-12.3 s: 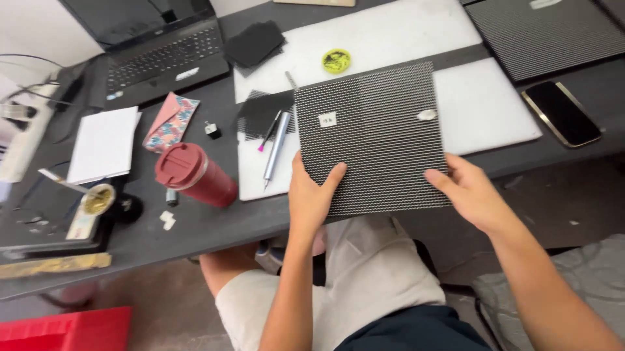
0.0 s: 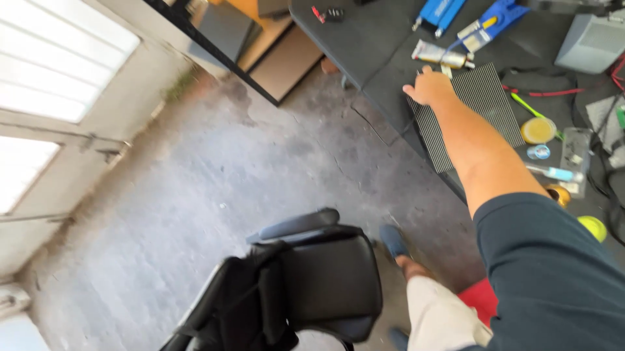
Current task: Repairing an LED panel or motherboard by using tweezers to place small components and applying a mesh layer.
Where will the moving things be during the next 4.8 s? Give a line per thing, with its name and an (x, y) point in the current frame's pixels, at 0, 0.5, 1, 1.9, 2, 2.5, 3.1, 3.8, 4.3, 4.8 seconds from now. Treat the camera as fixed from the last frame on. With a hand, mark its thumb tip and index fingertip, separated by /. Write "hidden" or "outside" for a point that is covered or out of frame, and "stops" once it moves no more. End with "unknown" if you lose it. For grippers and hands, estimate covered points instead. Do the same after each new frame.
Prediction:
right hand: (403, 87)/(419, 83) (394, 88)/(415, 87) (353, 288)/(350, 266) outside outside outside outside outside outside outside

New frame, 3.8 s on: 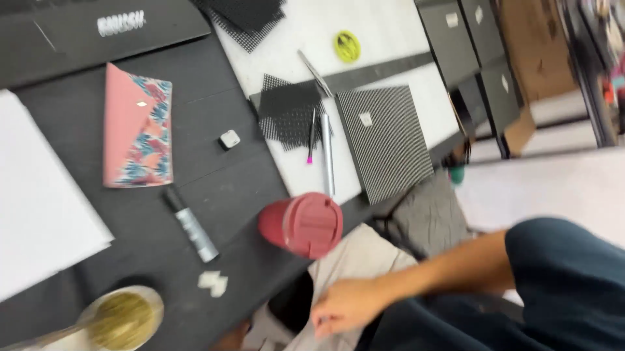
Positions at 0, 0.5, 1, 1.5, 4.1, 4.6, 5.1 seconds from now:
black curved-tip tweezers: hidden hidden hidden (469, 172) (442, 125) stops
right hand: (320, 336)/(320, 328) (407, 269)/(390, 267) (474, 227)/(459, 226) (475, 168)/(468, 165) (439, 128)/(441, 123) (438, 121)/(439, 121) (442, 127)/(443, 123)

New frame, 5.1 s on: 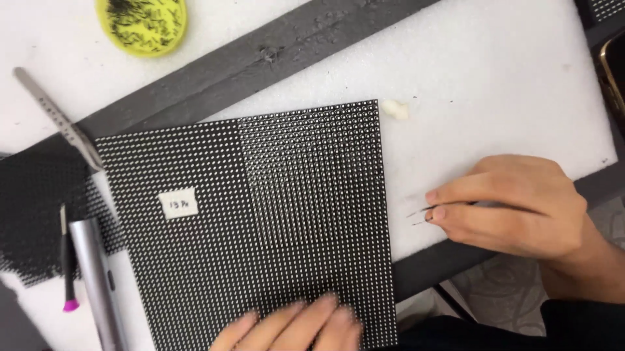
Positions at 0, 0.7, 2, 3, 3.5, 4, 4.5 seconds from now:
black curved-tip tweezers: (447, 207) (449, 236) (478, 244) (477, 232) (446, 221) (441, 186) (437, 173)
left hand: (365, 317)/(366, 301) (436, 242)/(437, 263) (429, 264)/(428, 277) (380, 274)/(325, 239) (364, 269)/(315, 218) (377, 253)/(323, 211) (382, 246)/(326, 206)
right hand: (437, 220)/(438, 210) (458, 247)/(447, 227) (463, 262)/(463, 248) (477, 239)/(445, 212) (449, 228)/(425, 221) (428, 209)/(435, 207) (426, 196)/(439, 192)

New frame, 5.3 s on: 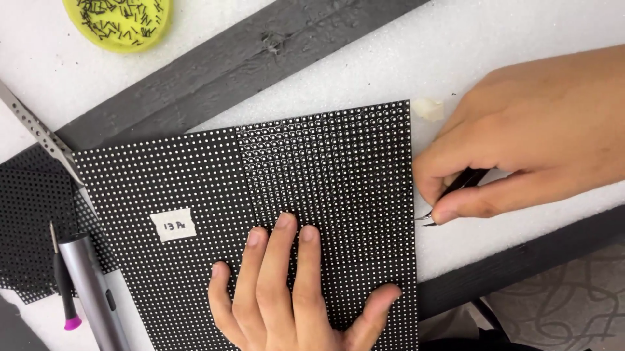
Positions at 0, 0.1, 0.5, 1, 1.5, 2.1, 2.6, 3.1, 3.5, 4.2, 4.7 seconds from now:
black curved-tip tweezers: (460, 185) (459, 185) (458, 184) (460, 185) (447, 190) (437, 198) (449, 201) (458, 208) (512, 163) outside (488, 230)
left hand: (394, 290)/(310, 232) (394, 290)/(310, 232) (396, 288)/(311, 229) (397, 289)/(312, 229) (396, 293)/(310, 230) (392, 306)/(309, 234) (396, 315)/(305, 249) (402, 316)/(311, 252) (404, 316)/(314, 250) outside outside
right hand: (444, 217)/(453, 209) (443, 218)/(454, 208) (443, 216)/(459, 206) (443, 216)/(466, 206) (425, 214)/(490, 208) (421, 224)/(484, 214) (424, 236)/(486, 228) (422, 238)/(489, 259) (458, 228)/(493, 243) outside (470, 233)/(448, 226)

